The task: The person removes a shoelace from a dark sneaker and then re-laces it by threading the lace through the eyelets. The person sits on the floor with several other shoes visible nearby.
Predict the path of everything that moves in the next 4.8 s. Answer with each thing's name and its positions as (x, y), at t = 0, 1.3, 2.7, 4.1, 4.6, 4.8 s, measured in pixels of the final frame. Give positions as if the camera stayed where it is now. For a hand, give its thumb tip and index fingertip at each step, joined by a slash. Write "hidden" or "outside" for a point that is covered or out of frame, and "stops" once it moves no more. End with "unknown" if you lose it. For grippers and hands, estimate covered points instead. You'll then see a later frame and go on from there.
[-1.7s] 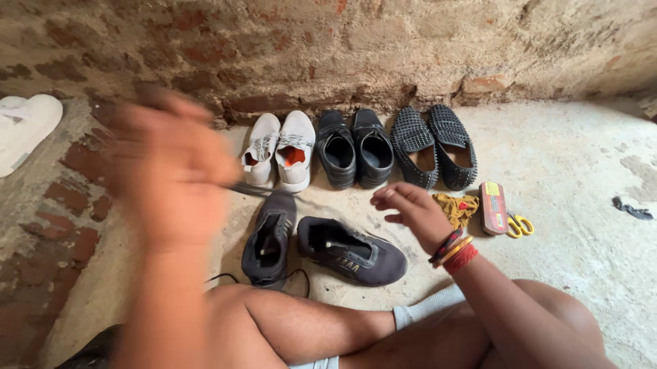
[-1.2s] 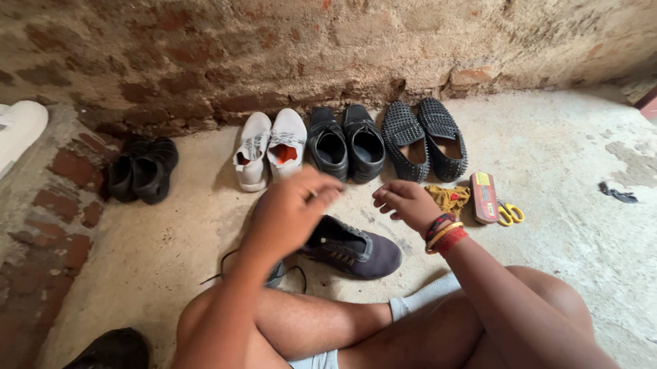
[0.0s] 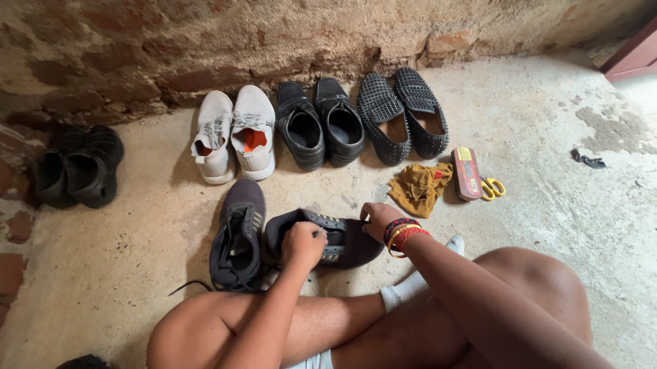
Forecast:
left hand: (324, 233)/(322, 238) (340, 230)/(330, 228) (344, 228)/(341, 233) (346, 231)/(353, 226) stops
right hand: (365, 229)/(364, 217) (351, 223)/(353, 220) (361, 224)/(355, 219) stops

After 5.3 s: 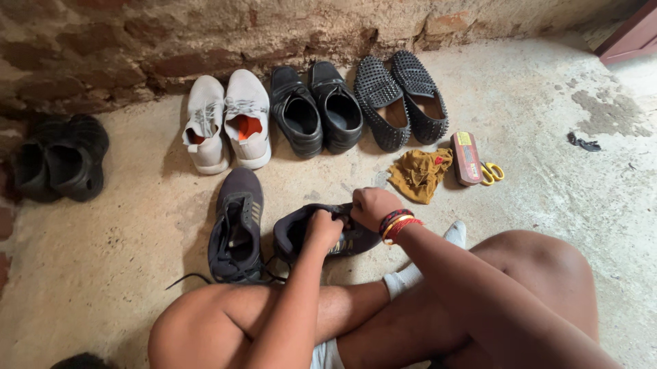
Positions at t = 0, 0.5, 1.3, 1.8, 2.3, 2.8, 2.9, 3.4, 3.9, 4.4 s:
dark purple-grey sneaker: (333, 234) (345, 238) (386, 265) (386, 265) (386, 265) (351, 245) (352, 241) (344, 231) (331, 224) (327, 222)
black shoelace: (347, 209) (386, 180) (423, 208) (428, 218) (429, 218) (468, 233) (476, 236) (512, 249) (400, 266) (430, 231)
left hand: (344, 219)/(336, 219) (350, 229)/(336, 224) (331, 221)/(326, 223) (296, 69)/(317, 76) (449, 128)/(449, 124) (302, 260)/(293, 238) (316, 268)/(304, 238) (304, 229)/(309, 220) (323, 242)/(324, 224) (317, 239)/(320, 227)
right hand: (355, 209)/(360, 207) (425, 137)/(418, 142) (462, 120)/(457, 122) (432, 123)/(428, 123) (427, 154)/(401, 140) unknown

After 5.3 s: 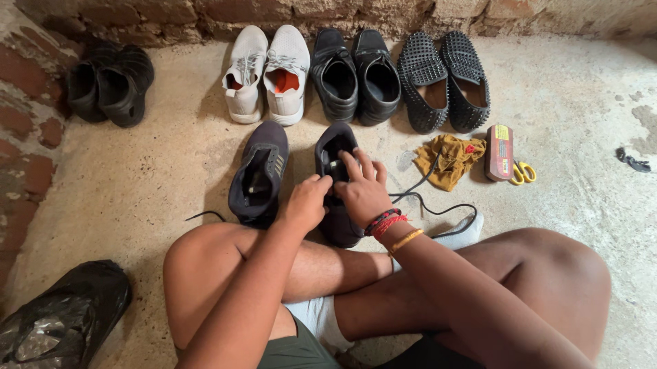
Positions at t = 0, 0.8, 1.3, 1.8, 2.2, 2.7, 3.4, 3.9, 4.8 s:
dark purple-grey sneaker: (337, 182) (342, 183) (344, 185) (344, 184) (341, 186) (342, 192) (358, 182) stops
black shoelace: (424, 205) (422, 204) (424, 204) (423, 201) (423, 209) (316, 209) (291, 202) (361, 208) (323, 201)
left hand: (323, 204)/(326, 191) (325, 200)/(327, 190) (325, 204)/(321, 191) (330, 206)/(321, 204) (315, 208)/(307, 209) (235, 205)/(237, 212) outside/(8, 192) (326, 200)/(317, 196) (203, 181)/(202, 183)
right hand: (342, 195)/(340, 194) (338, 204)/(337, 197) (339, 205)/(338, 199) (342, 202)/(337, 200) (347, 195)/(341, 193) (374, 172)/(354, 154) (389, 186)/(369, 181) (372, 211)/(365, 206) (407, 201)/(407, 209)

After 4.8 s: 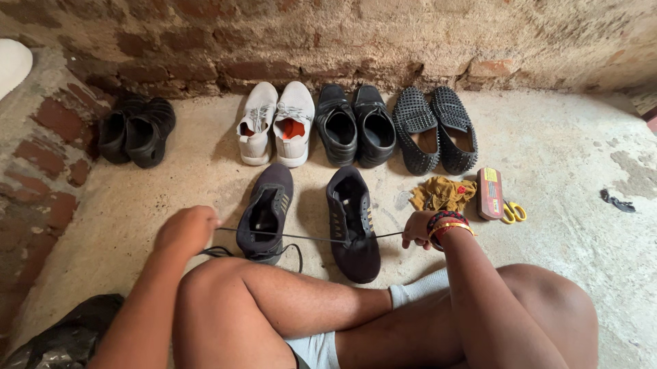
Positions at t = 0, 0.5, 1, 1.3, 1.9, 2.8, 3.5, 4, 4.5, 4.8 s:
dark purple-grey sneaker: (352, 223) (352, 223) (352, 223) (352, 223) (352, 223) (362, 222) (370, 223) (366, 220) (363, 222) (370, 222)
black shoelace: (326, 240) (324, 239) (400, 244) (387, 220) (414, 177) (345, 207) (381, 238) (382, 233) (393, 235) (396, 225)
left hand: (217, 222)/(215, 224) (149, 219)/(146, 221) (348, 219)/(353, 208) (404, 200)/(396, 166) (403, 174)/(389, 170) (337, 178)/(330, 176) (361, 223)/(363, 209) (354, 221)/(354, 216) (354, 225)/(354, 216) (340, 234)/(331, 208)
right hand: (406, 240)/(407, 248) (437, 240)/(441, 246) (382, 208)/(390, 218) (400, 187)/(401, 200) (388, 222)/(375, 204) (379, 258)/(366, 231) (391, 237)/(390, 233) (399, 231)/(403, 230) (424, 235)/(431, 234) (416, 193)/(409, 196)

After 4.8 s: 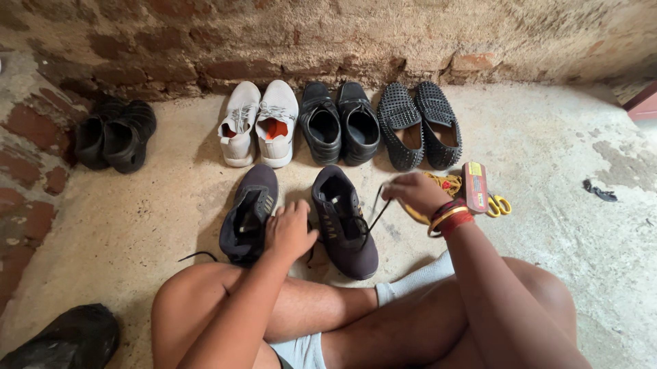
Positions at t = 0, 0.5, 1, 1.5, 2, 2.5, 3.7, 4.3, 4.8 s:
dark purple-grey sneaker: (344, 221) (344, 221) (344, 221) (344, 221) (344, 221) (357, 252) (349, 226) stops
black shoelace: (373, 224) (403, 206) (416, 201) (398, 186) (388, 234) outside (377, 261) (384, 261) (386, 255)
left hand: (318, 236)/(308, 209) (315, 247)/(314, 243) (294, 113)/(280, 146) outside outside (381, 251)/(391, 239) (353, 226)/(339, 205) stops
right hand: (392, 192)/(386, 195) (476, 126)/(454, 136) (470, 94)/(446, 107) (415, 3)/(376, 19) (399, 97)/(355, 117) (344, 309)/(313, 308) (372, 234)/(375, 230) (396, 227)/(398, 229) (410, 219)/(407, 214)

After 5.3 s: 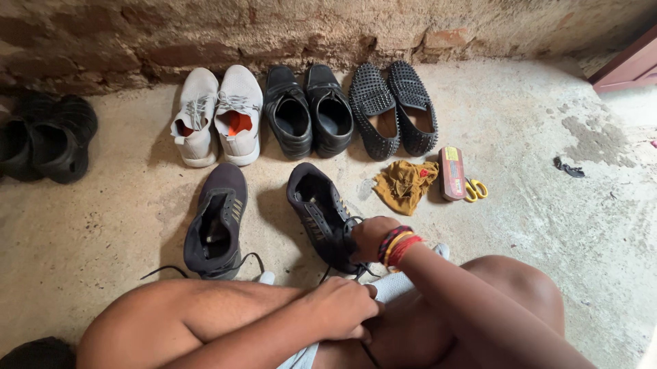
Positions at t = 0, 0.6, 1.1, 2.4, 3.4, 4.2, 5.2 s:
dark purple-grey sneaker: (324, 216) (324, 216) (324, 216) (324, 216) (337, 224) (332, 220) (342, 214)
black shoelace: (357, 271) (406, 225) (461, 147) (415, 246) (392, 240) (377, 240) (397, 222)
left hand: (362, 340)/(361, 317) (370, 292)/(369, 282) unknown
right hand: (358, 259)/(365, 247) (440, 177)/(425, 161) outside outside (371, 233)/(372, 224) (367, 227)/(372, 223) (402, 146)/(392, 157)

